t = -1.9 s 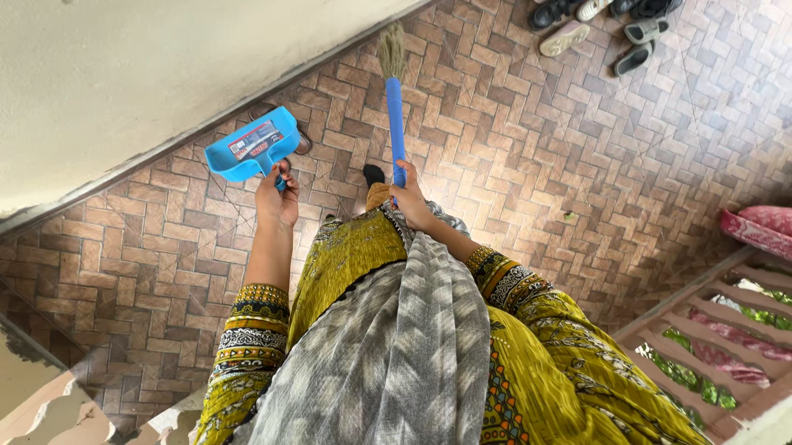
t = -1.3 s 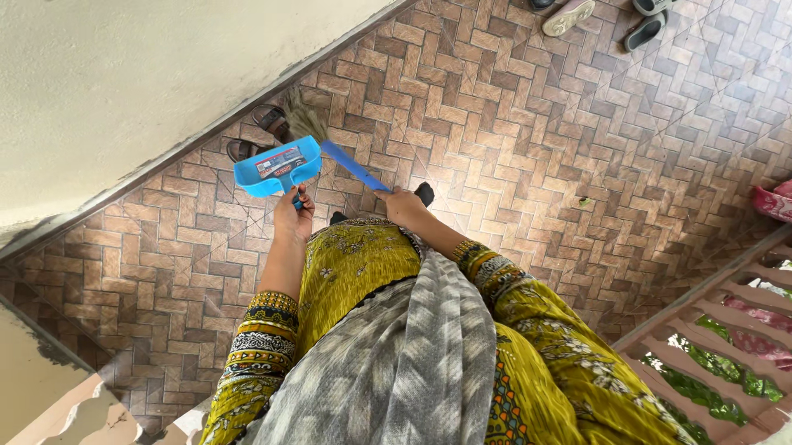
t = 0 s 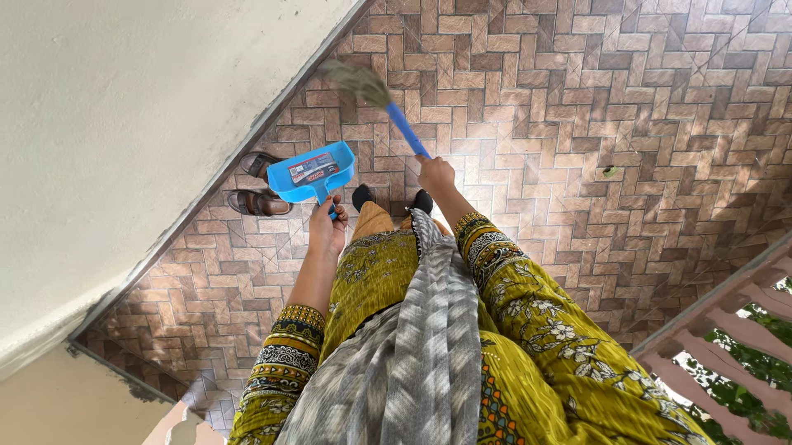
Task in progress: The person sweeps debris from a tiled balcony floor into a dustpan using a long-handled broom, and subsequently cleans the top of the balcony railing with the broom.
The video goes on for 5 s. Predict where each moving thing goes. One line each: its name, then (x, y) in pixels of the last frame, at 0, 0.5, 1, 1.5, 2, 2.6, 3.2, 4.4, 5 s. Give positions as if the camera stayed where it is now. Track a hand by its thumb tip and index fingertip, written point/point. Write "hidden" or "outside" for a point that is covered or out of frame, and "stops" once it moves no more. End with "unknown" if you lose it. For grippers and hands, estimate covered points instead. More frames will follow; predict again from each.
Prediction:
grass broom with blue handle: (395, 114) (385, 70) (471, 97) (423, 132) (485, 171) (450, 178) (554, 179) (482, 205) (579, 161)
blue plastic dustpan: (312, 173) (324, 127) (338, 121) (365, 127) (377, 130) (397, 141) (416, 143) (445, 158) (420, 155)
left hand: (329, 200)/(329, 198) (337, 163)/(339, 160) (346, 159)/(348, 158) (368, 163)/(370, 161) (379, 167)/(381, 165) (392, 172)/(394, 171) (407, 176)/(408, 175) (442, 185)/(443, 185) (419, 184)/(421, 182)
right hand: (425, 169)/(418, 159) (408, 157)/(404, 134) (458, 157)/(463, 143) (441, 229)/(436, 209) (480, 234)/(480, 217) (473, 264)/(467, 242) (519, 250)/(527, 233) (526, 267)/(509, 251) (554, 213)/(556, 201)

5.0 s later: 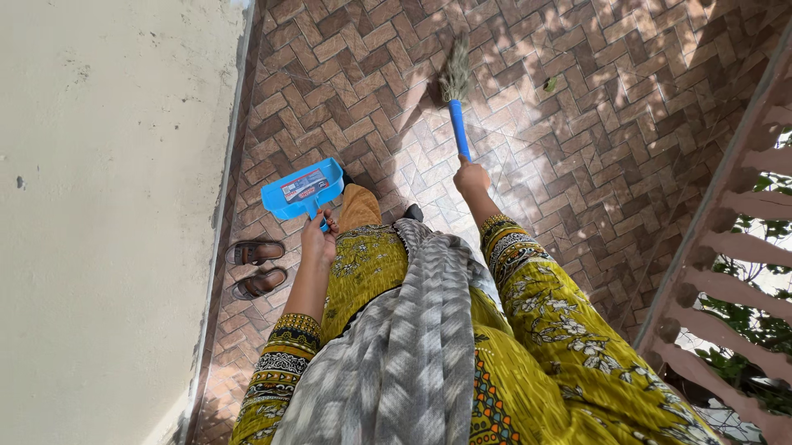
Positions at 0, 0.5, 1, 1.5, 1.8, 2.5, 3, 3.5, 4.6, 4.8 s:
grass broom with blue handle: (455, 111) (333, 144) (385, 29) (306, 70) (363, 45) (425, 45) outside (473, 50) (492, 46) (469, 121)
blue plastic dustpan: (304, 189) (282, 127) (238, 92) (251, 44) (259, 19) outside outside outside outside outside
left hand: (319, 213)/(320, 210) (298, 157)/(300, 154) (252, 120)/(254, 119) (261, 71)/(264, 71) (268, 45)/(271, 45) outside outside outside outside outside
right hand: (462, 168)/(462, 156) (369, 166)/(360, 161) (387, 87)/(387, 75) (366, 133)/(357, 121) (399, 104)/(391, 92) (466, 114)/(455, 101) (471, 64)/(498, 52) (362, 64)/(366, 81) (389, 57)/(391, 76) (390, 82)/(389, 103)

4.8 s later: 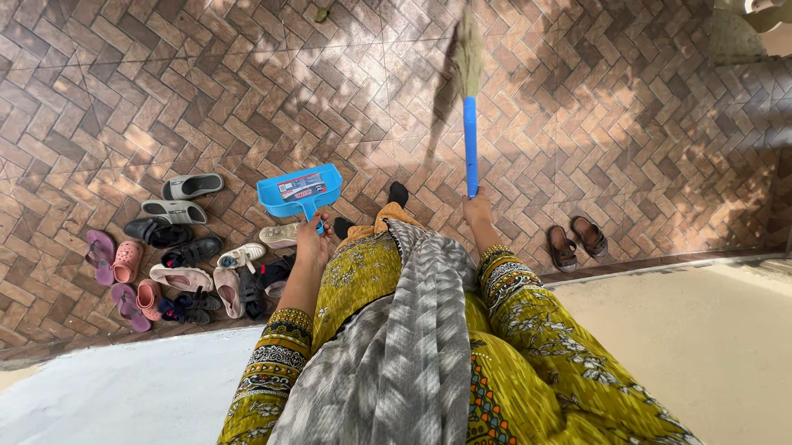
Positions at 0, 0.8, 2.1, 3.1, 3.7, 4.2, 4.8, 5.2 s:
grass broom with blue handle: (470, 109) (349, 87) (479, 45) outside outside outside outside outside
blue plastic dustpan: (301, 190) (317, 177) (374, 101) outside outside outside outside outside
left hand: (315, 215)/(317, 214) (329, 204)/(330, 202) (379, 126)/(382, 126) (339, 13)/(343, 17) outside outside outside outside
right hand: (463, 196)/(475, 190) (412, 159)/(422, 150) (485, 147)/(496, 130) (436, 75)/(444, 56) (492, 35)/(493, 42) outside outside outside

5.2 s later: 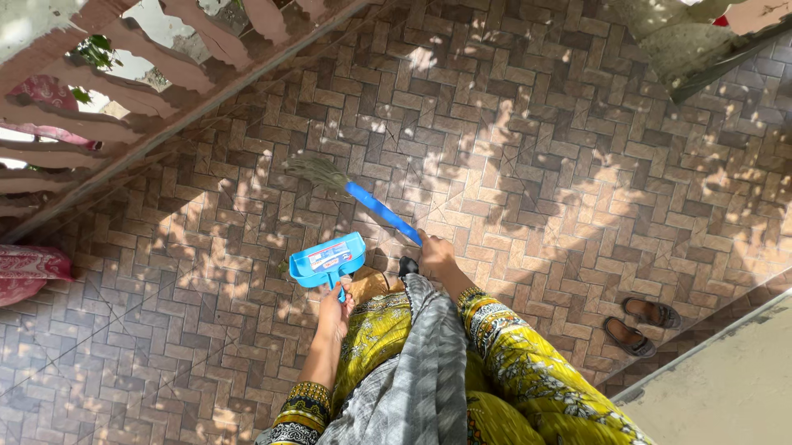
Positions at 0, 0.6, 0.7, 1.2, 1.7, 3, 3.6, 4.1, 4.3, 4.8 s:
grass broom with blue handle: (356, 192) (458, 153) (407, 143) (335, 115) (337, 72) (207, 167) (253, 227) (280, 161) (287, 201) (263, 198)
blue plastic dustpan: (328, 260) (323, 211) (311, 202) (264, 173) (264, 170) (254, 224) (239, 264) (228, 280) (228, 281) (232, 293)
left hand: (338, 281)/(342, 279) (329, 235)/(331, 233) (319, 225)/(322, 224) (278, 189)/(281, 187) (278, 186)/(282, 185) (276, 226)/(280, 224) (260, 266)/(264, 264) (250, 286)/(251, 285) (250, 290)/(250, 288) (252, 295)/(252, 294)
right hand: (423, 250)/(420, 231) (451, 190)/(457, 197) (421, 190)/(425, 189) (388, 173)/(392, 155) (372, 110)/(371, 102) (288, 150)/(272, 140) (301, 212)/(295, 205) (335, 197)/(336, 177) (327, 222)/(334, 213) (339, 213)/(330, 195)

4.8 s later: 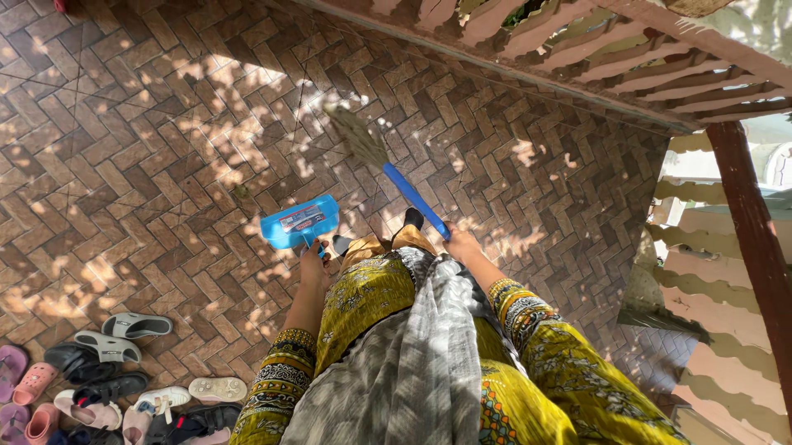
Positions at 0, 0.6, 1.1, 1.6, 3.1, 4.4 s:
grass broom with blue handle: (392, 173) (330, 171) outside (621, 11) outside outside
blue plastic dustpan: (301, 222) (294, 207) (362, 111) (443, 65) outside outside
left hand: (317, 240)/(317, 238) (317, 225)/(318, 222) (374, 161)/(376, 158) (437, 138)/(437, 130) (388, 9)/(384, 7) outside
right hand: (443, 243)/(444, 222) (413, 239)/(408, 212) (524, 231)/(543, 206) (560, 133)/(563, 126) (497, 7)/outside outside

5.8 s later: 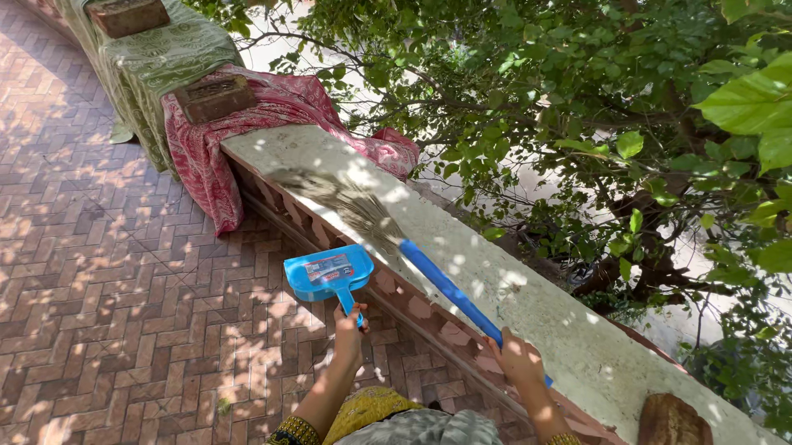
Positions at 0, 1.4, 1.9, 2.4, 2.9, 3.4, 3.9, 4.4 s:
grass broom with blue handle: (415, 256) outside outside outside outside outside outside outside
blue plastic dustpan: (329, 273) outside outside outside outside outside outside outside
left hand: (355, 307)/(353, 301) outside outside outside outside outside outside outside
right hand: (490, 339)/(505, 342) outside outside outside outside outside outside outside

